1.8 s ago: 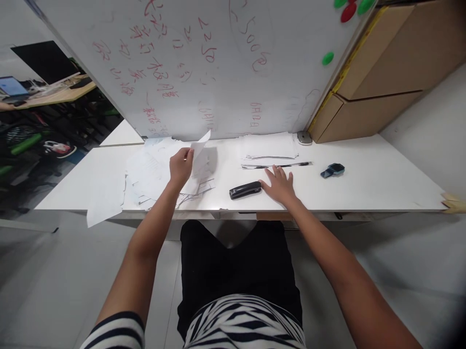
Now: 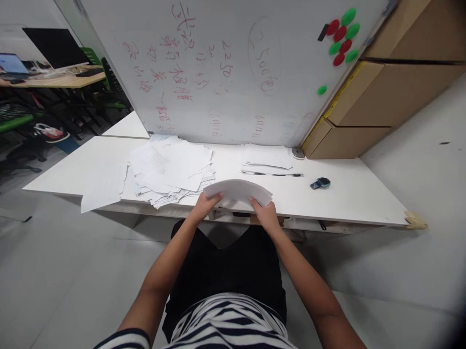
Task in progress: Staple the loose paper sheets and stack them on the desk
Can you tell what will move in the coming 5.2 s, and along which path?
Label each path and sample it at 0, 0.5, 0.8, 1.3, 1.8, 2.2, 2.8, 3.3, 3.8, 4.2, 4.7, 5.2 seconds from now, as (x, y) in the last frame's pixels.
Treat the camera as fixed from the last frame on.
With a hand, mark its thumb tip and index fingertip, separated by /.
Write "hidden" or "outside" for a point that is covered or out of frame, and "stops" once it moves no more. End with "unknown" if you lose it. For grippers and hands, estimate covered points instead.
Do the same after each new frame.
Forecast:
thin bundle of white paper sheets: (237, 192) (246, 198) (251, 203) (299, 227) (285, 228) (279, 230) (276, 228) stops
left hand: (224, 196)/(225, 191) (230, 201)/(231, 200) (236, 205)/(239, 205) (250, 196)/(249, 189) (249, 201)/(248, 194) (248, 201)/(249, 195) (244, 202)/(248, 197) (246, 200)/(248, 197) (246, 202)/(248, 198) (258, 199)/(252, 197) (274, 191)/(265, 181) (274, 194)/(265, 182)
right hand: (250, 199)/(251, 199) (254, 205)/(254, 202) (263, 218)/(262, 215) (303, 242)/(305, 241) (295, 240)/(295, 240) (291, 240)/(291, 241) (288, 236)/(288, 238) stops

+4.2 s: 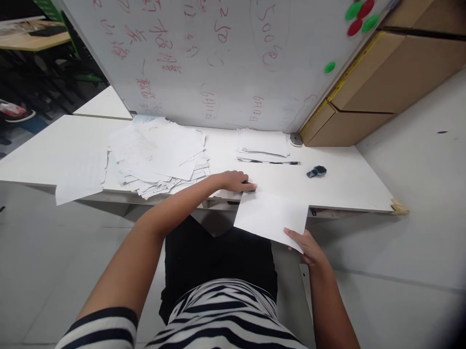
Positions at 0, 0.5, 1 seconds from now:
left hand: (255, 187)/(248, 185) (271, 179)/(262, 168) (270, 182)/(262, 169)

